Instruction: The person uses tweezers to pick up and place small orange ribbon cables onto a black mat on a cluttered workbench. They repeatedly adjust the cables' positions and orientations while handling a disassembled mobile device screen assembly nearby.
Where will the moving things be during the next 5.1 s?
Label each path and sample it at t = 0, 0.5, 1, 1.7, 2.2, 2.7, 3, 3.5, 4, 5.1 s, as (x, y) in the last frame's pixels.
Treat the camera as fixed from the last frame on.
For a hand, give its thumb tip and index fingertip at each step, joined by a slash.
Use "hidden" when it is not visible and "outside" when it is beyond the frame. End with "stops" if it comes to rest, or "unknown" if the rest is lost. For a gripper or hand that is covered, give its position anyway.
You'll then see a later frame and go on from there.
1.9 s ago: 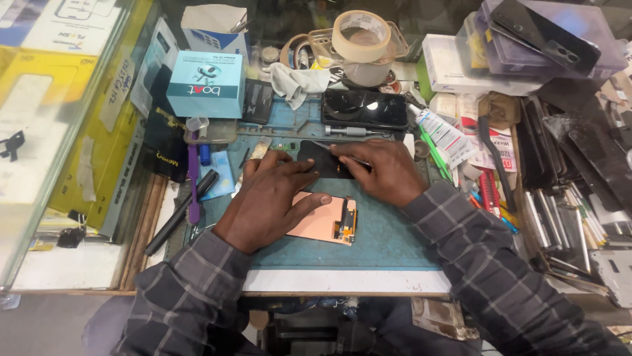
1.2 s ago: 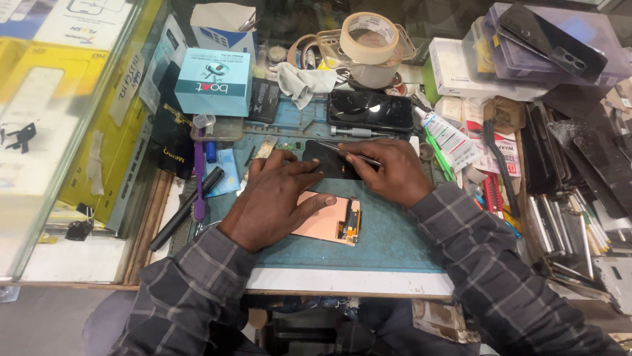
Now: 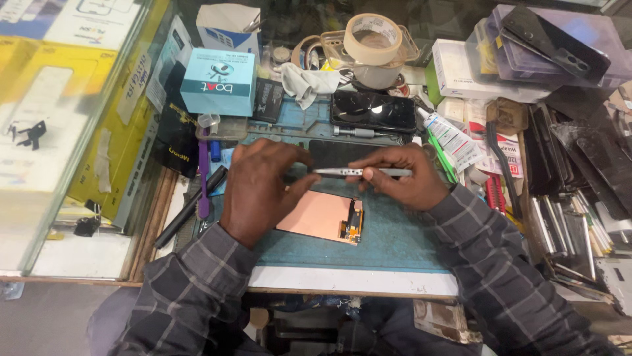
metal tweezers: (361, 172) (370, 161) (369, 153) (368, 158) (370, 158) (367, 160) (369, 158) (362, 157) (359, 159) (354, 159)
left hand: (315, 180)/(307, 167) (307, 171)/(298, 171) (295, 171)/(300, 161) (305, 190)/(311, 176) stops
right hand: (365, 173)/(352, 166) (380, 156)/(364, 153) (371, 161)/(365, 147) (367, 164)/(359, 152) (369, 162)/(361, 153) (368, 164)/(360, 155) (369, 163)/(361, 153) (362, 161)/(353, 153) (357, 163)/(349, 153) (354, 162)/(347, 154)

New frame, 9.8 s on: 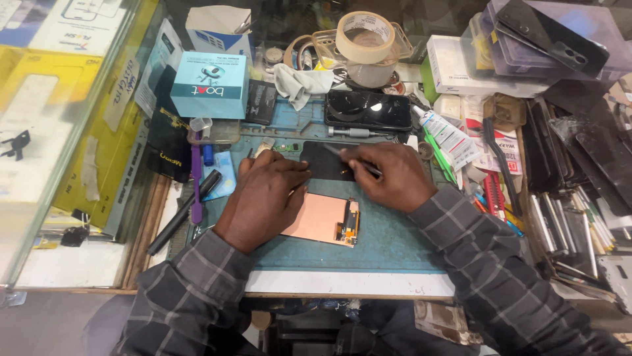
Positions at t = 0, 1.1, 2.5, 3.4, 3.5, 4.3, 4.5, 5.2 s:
metal tweezers: (353, 160) (350, 158) (354, 163) (357, 186) (360, 185) (385, 120) (418, 120) (418, 139)
left hand: (302, 190)/(308, 177) (304, 190)/(309, 177) (303, 191)/(309, 177) (311, 188)/(312, 179) (310, 188)/(310, 182) (294, 163)/(303, 156) (293, 170)/(310, 156) (295, 156)/(260, 104)
right hand: (353, 165)/(345, 154) (350, 163)/(343, 153) (355, 168)/(347, 158) (365, 189)/(354, 181) (368, 187)/(355, 179) (421, 131)/(402, 123) (471, 120)/(430, 120) (410, 139)/(417, 111)

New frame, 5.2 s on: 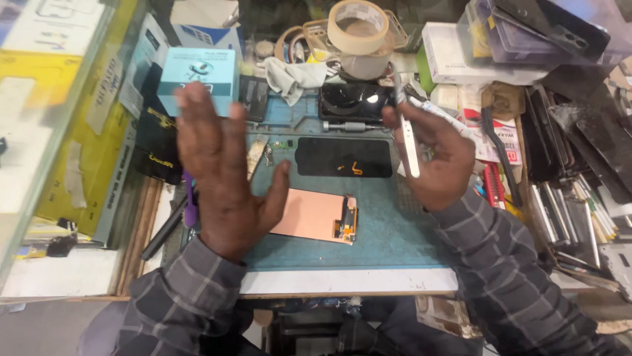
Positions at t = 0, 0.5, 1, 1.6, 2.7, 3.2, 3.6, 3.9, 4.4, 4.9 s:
metal tweezers: (406, 133) (397, 132) (388, 138) (375, 141) (408, 117) (428, 115) (423, 114) (420, 118) (415, 123) (425, 116)
left hand: (278, 156)/(233, 104) (294, 184)/(301, 170) (302, 194)/(306, 180) (303, 197)/(305, 187) (315, 196)/(305, 156) (312, 201)/(311, 178) (313, 202)/(310, 181) stops
right hand: (398, 133)/(404, 104) (387, 133)/(391, 117) (375, 143)/(376, 131) (369, 146)/(368, 133) (409, 115)/(401, 113) (416, 112)/(419, 124) (412, 113)/(420, 119) (410, 117)/(415, 119) (406, 127)/(409, 126) (415, 120)/(416, 120)

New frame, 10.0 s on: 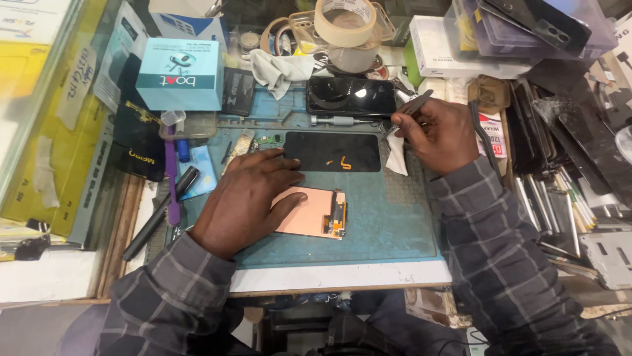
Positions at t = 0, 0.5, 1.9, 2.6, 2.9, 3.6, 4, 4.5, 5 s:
metal tweezers: (407, 114) (404, 114) (406, 114) (408, 113) (404, 116) (404, 116) (371, 137) (368, 141) (395, 122)
left hand: (300, 200)/(296, 181) (300, 200)/(296, 181) (299, 200)/(295, 181) (299, 200)/(296, 181) (298, 199)/(296, 182) (300, 196)/(299, 172) (324, 188)/(317, 165) (312, 168)/(306, 170) (276, 151)/(275, 153)
right hand: (397, 117)/(399, 117) (396, 116)/(398, 119) (395, 117)/(399, 118) (397, 113)/(399, 115) (393, 117)/(396, 120) (396, 116)/(391, 116) (370, 136)/(363, 136) (369, 139)/(363, 138) (389, 121)/(387, 119)

